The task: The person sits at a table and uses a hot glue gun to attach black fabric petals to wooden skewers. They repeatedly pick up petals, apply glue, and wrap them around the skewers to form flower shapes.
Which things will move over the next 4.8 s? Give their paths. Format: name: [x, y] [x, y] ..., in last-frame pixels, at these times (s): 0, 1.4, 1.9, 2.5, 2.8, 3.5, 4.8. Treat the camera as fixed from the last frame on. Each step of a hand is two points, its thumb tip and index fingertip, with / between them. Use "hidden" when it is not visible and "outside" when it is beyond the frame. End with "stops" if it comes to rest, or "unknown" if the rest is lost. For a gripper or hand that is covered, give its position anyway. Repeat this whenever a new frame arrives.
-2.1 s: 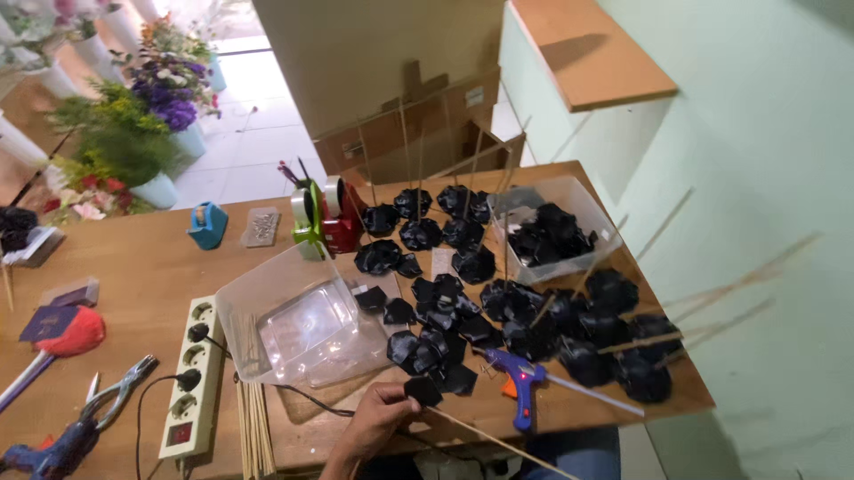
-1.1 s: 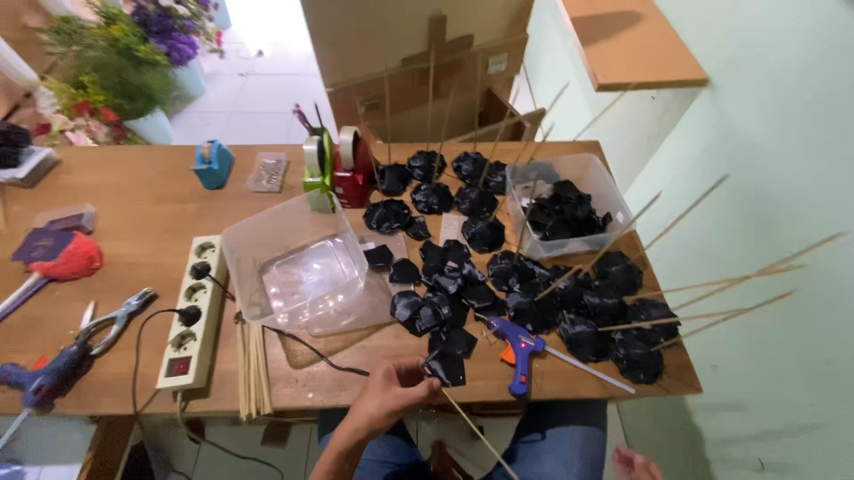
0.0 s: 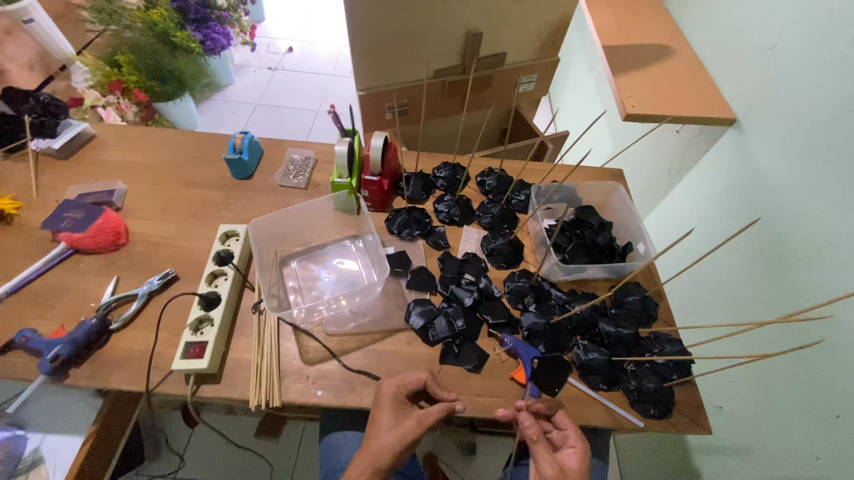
wooden skewer with black fabric bud: [534, 392] [541, 405] [539, 406] [539, 409] [539, 410] [540, 413] [554, 459]
left hand: [464, 406]/[451, 407] [477, 429]/[457, 450] [480, 436]/[459, 449] [455, 427]/[483, 411] [446, 410]/[468, 382] [459, 423]/[451, 449] [536, 458]/[533, 449]
right hand: [525, 412]/[528, 412] [522, 408]/[520, 409] [523, 410]/[522, 407] [523, 414]/[524, 414] [522, 414]/[522, 414] [524, 415]/[523, 414] [519, 451]/[527, 440]

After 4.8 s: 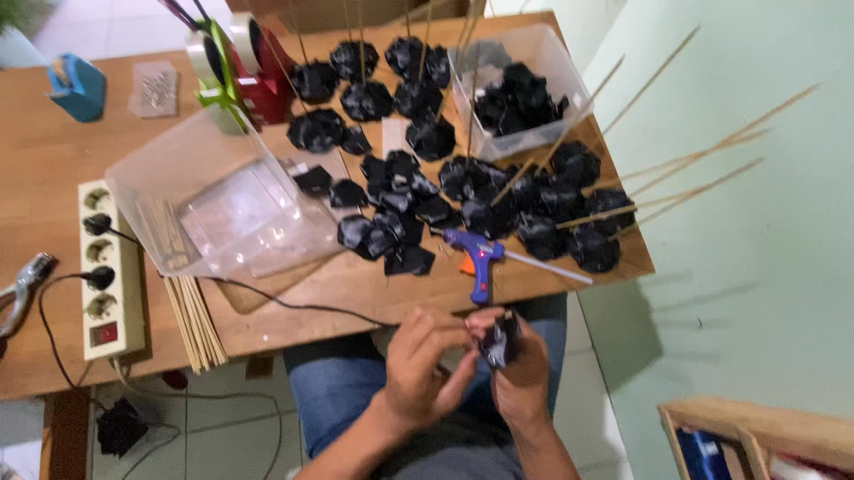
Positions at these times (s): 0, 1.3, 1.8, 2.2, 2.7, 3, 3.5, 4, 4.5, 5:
wooden skewer with black fabric bud: [499, 341] [499, 368] [503, 360] [500, 347] [495, 343] [494, 344] [480, 338] [478, 344] [484, 357] [465, 350]
left hand: [474, 351]/[472, 342] [473, 352]/[476, 350] [451, 358]/[491, 350] [471, 352]/[483, 345] [475, 360]/[488, 344] [472, 356]/[489, 346] [469, 360]/[476, 361] [462, 364]/[477, 358] [457, 362]/[477, 362] [451, 350]/[466, 351]
right hand: [470, 340]/[476, 327] [468, 351]/[473, 367] [476, 350]/[474, 339] [490, 338]/[486, 332] [483, 348]/[481, 340] [484, 349]/[476, 333] [476, 354]/[469, 345] [475, 356]/[469, 348] [476, 355]/[471, 358] [454, 354]/[441, 342]

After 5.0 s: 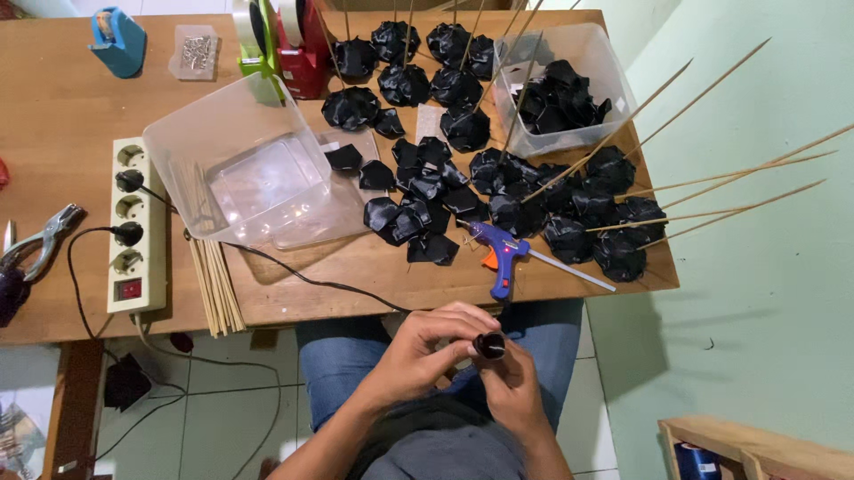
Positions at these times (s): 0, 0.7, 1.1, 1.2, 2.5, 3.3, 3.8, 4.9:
wooden skewer with black fabric bud: [488, 347] [438, 320] [428, 320] [420, 320] [352, 253] [409, 260] [413, 264] [382, 255]
blue hot glue gun with orange trigger: [504, 249] [504, 249] [504, 249] [504, 249] [504, 249] [504, 249] [504, 249] [522, 267]
black fabric petal: hidden hidden hidden hidden [420, 204] [476, 267] [482, 276] [443, 273]
left hand: [479, 346]/[493, 348] [433, 334]/[455, 329] [419, 330]/[443, 338] [420, 326]/[437, 341] [380, 271]/[381, 273] [435, 266]/[437, 285] [464, 274]/[467, 273] [426, 262]/[429, 263]
right hand: [473, 349]/[461, 336] [450, 338]/[443, 354] [443, 337]/[439, 355] [432, 335]/[426, 357] [422, 206]/[417, 190] [488, 263]/[502, 237] [487, 274]/[497, 251] [517, 296]/[519, 289]

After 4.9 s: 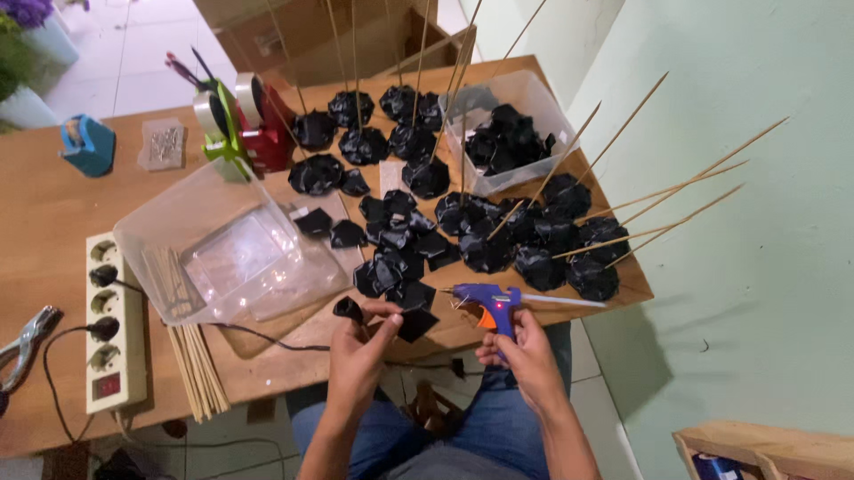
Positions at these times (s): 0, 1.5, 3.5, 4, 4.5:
wooden skewer with black fabric bud: [352, 315] [356, 312] [394, 321] [407, 322] [433, 344]
blue hot glue gun with orange trigger: [495, 303] [473, 366] [465, 298] stops
black fabric petal: [415, 323] [417, 327] [453, 371] [459, 379] hidden
left hand: [396, 316]/[400, 315] [406, 318]/[405, 315] [442, 355]/[439, 360] [455, 362]/[451, 367] [465, 403]/[459, 404]
right hand: [495, 332]/[497, 324] [455, 371]/[473, 381] unknown

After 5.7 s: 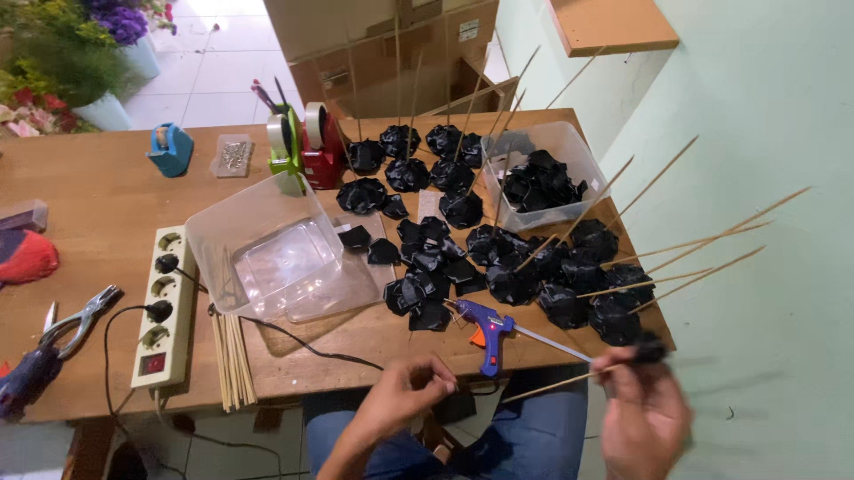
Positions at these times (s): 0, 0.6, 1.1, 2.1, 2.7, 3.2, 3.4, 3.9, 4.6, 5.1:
wooden skewer with black fabric bud: [630, 357] [551, 371] [506, 381] [495, 374] [485, 363] [471, 360] [479, 356] [487, 349] [477, 363] [478, 379]
black fabric petal: [454, 404] [483, 363] [509, 363] [501, 366] [494, 359] [485, 356] [488, 352] [489, 349] [479, 363] [478, 380]
left hand: [453, 383]/[453, 389] [463, 340]/[462, 350] [488, 345]/[486, 358] [471, 347]/[484, 351] [493, 381]/[484, 335] [485, 365]/[475, 334] [488, 373]/[482, 321] [475, 374]/[505, 321] [494, 381]/[502, 373] [482, 377]/[496, 401]
right hand: [619, 367]/[624, 353] [545, 382]/[545, 372] [527, 391]/[525, 387] [522, 383]/[515, 389] [506, 382]/[500, 384] [499, 380]/[496, 386] [502, 381]/[499, 385] [500, 375]/[501, 382] [496, 384]/[493, 376] [494, 389]/[488, 404]

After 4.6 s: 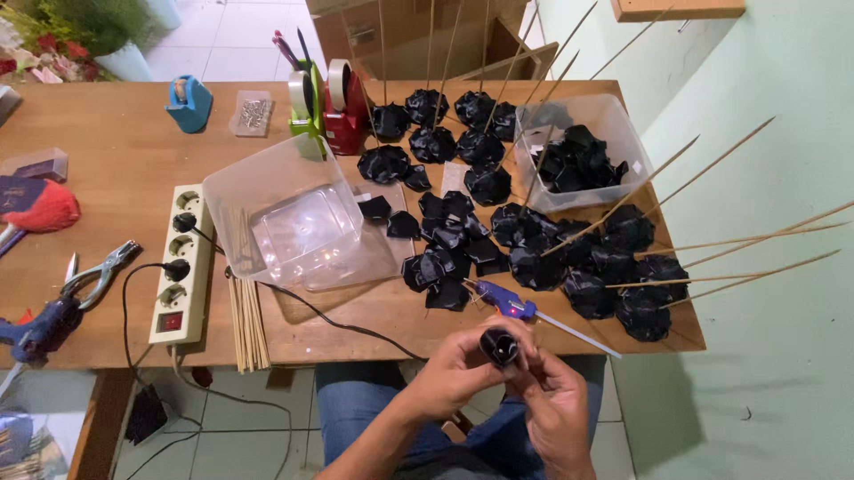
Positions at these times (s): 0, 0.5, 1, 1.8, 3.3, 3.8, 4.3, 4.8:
wooden skewer with black fabric bud: [500, 347] [501, 363] [506, 393] [506, 363] [483, 405] [383, 357] [354, 357] [405, 309]
black fabric petal: [502, 347] [501, 365] [505, 396] [506, 364] [483, 407] [383, 357] [354, 357] [405, 307]
black fabric petal: hidden hidden hidden hidden hidden [471, 251] [455, 229] [476, 272]
left hand: [521, 369]/[529, 361] [510, 365]/[521, 390] [531, 392]/[549, 401] [513, 382]/[545, 379] [484, 401]/[513, 414] [391, 367]/[419, 366] [364, 361]/[385, 361] [423, 335]/[432, 325]
right hand: [517, 369]/[513, 359] [515, 374]/[506, 388] [531, 385]/[516, 400] [511, 380]/[519, 378] [494, 392]/[486, 410] [466, 321]/[458, 316] [461, 229]/[453, 222] [486, 270]/[471, 246]

